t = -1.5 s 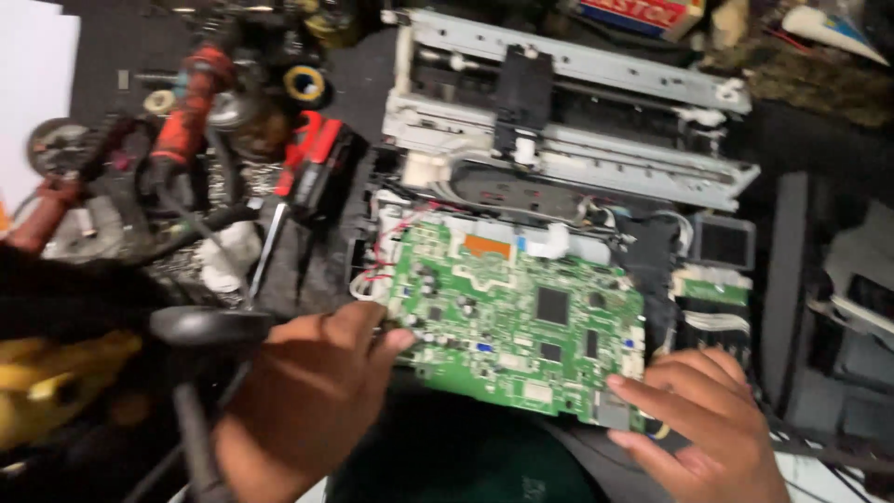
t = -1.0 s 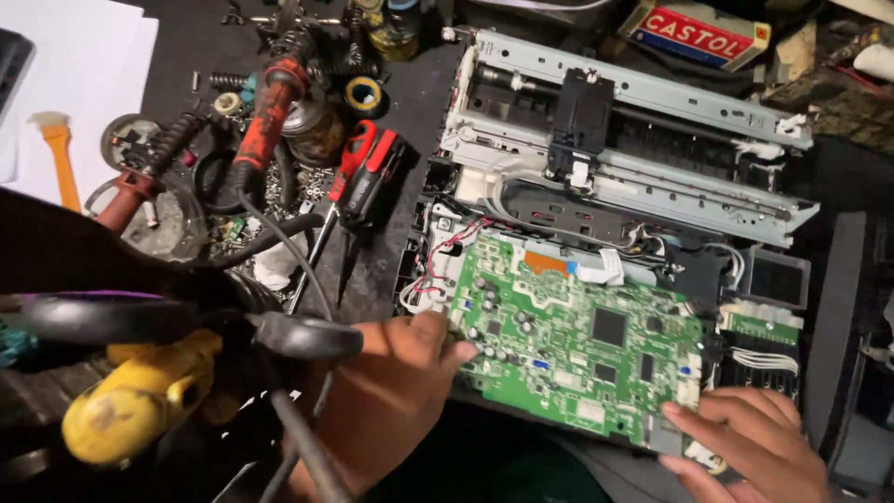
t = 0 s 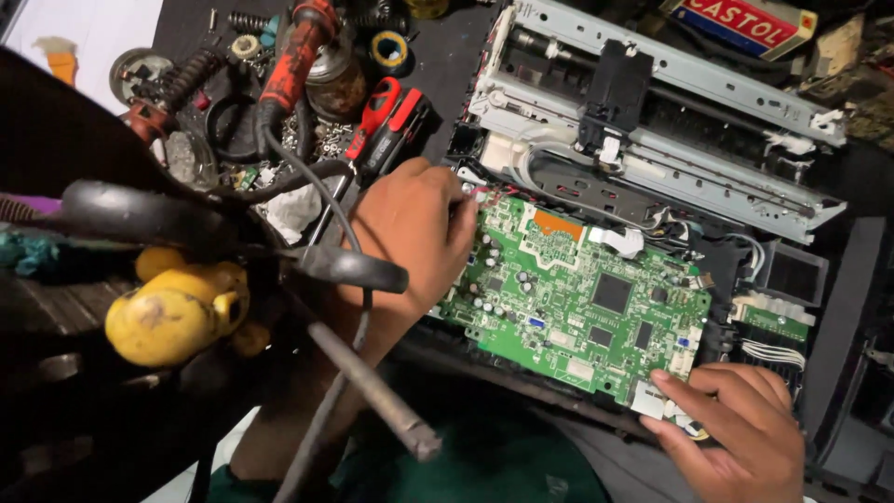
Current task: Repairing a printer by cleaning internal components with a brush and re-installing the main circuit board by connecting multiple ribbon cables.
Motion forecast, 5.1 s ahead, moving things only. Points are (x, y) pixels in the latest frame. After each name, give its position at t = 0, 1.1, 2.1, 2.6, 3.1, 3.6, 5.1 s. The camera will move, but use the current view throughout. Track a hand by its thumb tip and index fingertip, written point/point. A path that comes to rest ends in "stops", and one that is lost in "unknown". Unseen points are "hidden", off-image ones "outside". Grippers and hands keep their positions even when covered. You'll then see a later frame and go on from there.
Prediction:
green main circuit board: (576, 305) (575, 302) (567, 298) (567, 300) (558, 289) (560, 289) (573, 290)
left hand: (474, 204)/(452, 222) (438, 297)/(426, 278) (433, 333)/(435, 288) (428, 310)/(433, 289) (448, 312)/(423, 277) (444, 303)/(421, 266) (436, 318)/(406, 252)
right hand: (645, 417)/(659, 374) (649, 423)/(654, 374) (648, 413)/(650, 362) (641, 414)/(642, 352) (630, 405)/(644, 372) (630, 408)/(646, 366) (699, 466)/(779, 387)

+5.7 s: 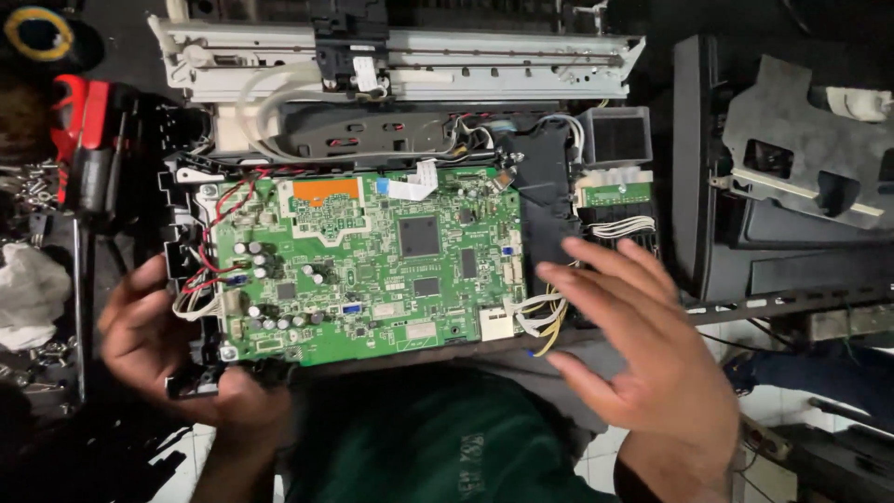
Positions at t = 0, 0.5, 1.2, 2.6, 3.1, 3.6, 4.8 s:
white and yellow wire bundle with connectors: (542, 317) (576, 304) (550, 291) (565, 272) (549, 285) (546, 297) (539, 307)
right hand: (548, 357)/(557, 270) (567, 297)/(580, 299) (578, 283)/(566, 249) (579, 265)/(580, 266) (567, 272)/(574, 285) (576, 300)/(573, 318) (555, 333)/(558, 347)

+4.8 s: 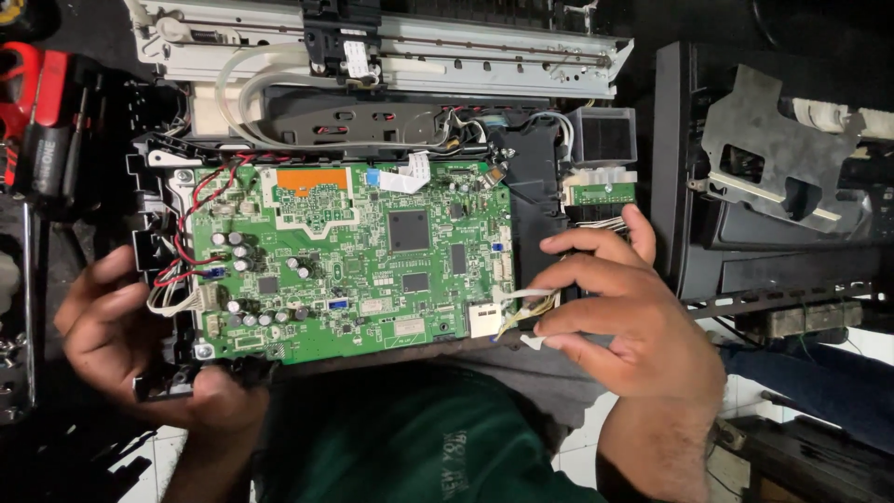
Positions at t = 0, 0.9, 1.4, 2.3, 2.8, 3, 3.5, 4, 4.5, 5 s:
white and yellow wire bundle with connectors: (527, 305) (574, 257) (565, 252) (559, 258) (553, 254) (546, 255) (538, 259) (546, 270) (546, 274) (538, 270)
right hand: (542, 331)/(546, 345) (547, 269)/(550, 273) (534, 268)/(542, 251) (518, 265)/(521, 272) (512, 274)/(523, 268) (511, 273)/(521, 276) (549, 278)/(531, 283) (543, 270)/(555, 248) (543, 277)/(531, 251) (532, 270)/(544, 252)

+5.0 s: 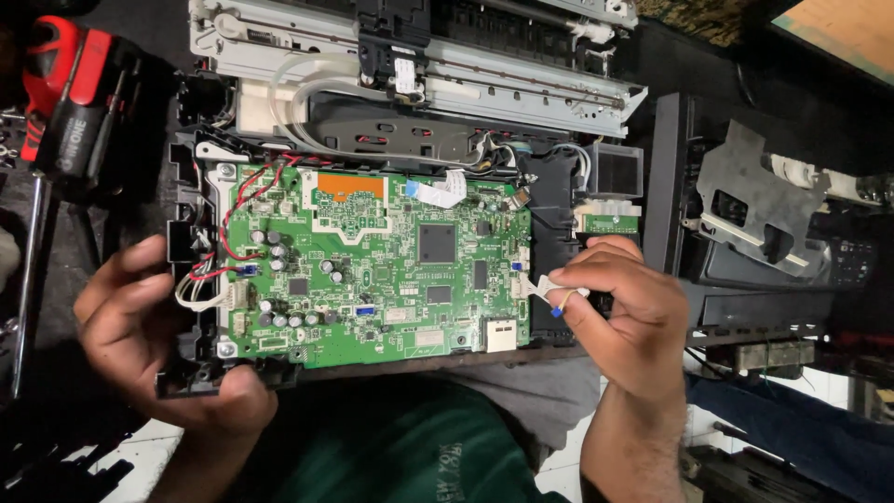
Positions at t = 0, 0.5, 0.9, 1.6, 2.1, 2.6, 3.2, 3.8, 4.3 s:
white and yellow wire bundle with connectors: (553, 291) (541, 295) (539, 294) (541, 294) (545, 294) (544, 290) (549, 293) (569, 276) (565, 308)
right hand: (547, 291)/(561, 274) (533, 293)/(529, 289) (530, 291)/(529, 290) (529, 290)/(528, 289) (531, 287)/(523, 289) (534, 291)/(521, 295) (546, 307)/(551, 291) (574, 264)/(575, 254) (574, 314)/(578, 321)

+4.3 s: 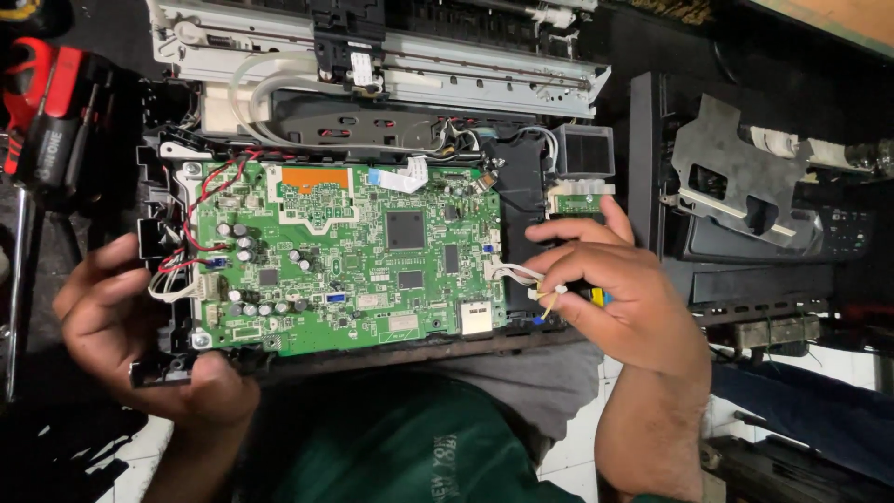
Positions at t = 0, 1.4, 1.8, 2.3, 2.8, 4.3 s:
white and yellow wire bundle with connectors: (538, 285) (529, 278) (531, 276) (514, 266) (519, 257) (512, 261)
right hand: (548, 291)/(551, 297) (537, 273)/(536, 281) (541, 279)/(525, 280) (520, 268)/(525, 273) (527, 255)/(522, 246) (524, 273)/(528, 275)

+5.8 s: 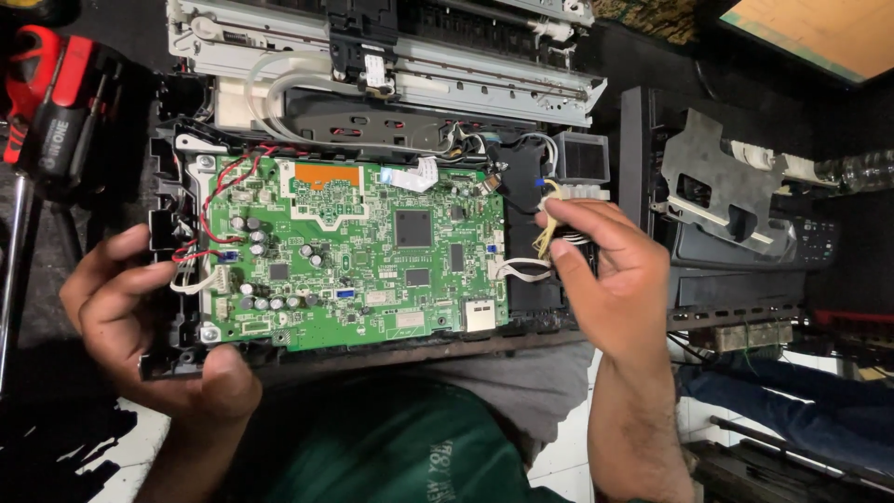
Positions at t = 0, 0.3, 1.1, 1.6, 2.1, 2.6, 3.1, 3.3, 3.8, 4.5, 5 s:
white and yellow wire bundle with connectors: (542, 238) (541, 236) (526, 245) (527, 244) (519, 258) (507, 258) (506, 257) (512, 256) (517, 257) (507, 251) (505, 251)
right hand: (550, 242)/(542, 207) (550, 232)/(562, 193) (520, 247)/(513, 223) (532, 236)/(543, 202) (533, 244)/(529, 239) (511, 258)/(522, 264) (512, 250)/(518, 265) (525, 248)/(528, 255) (531, 253)/(533, 261) (517, 246)/(523, 258) (514, 249)/(522, 260)

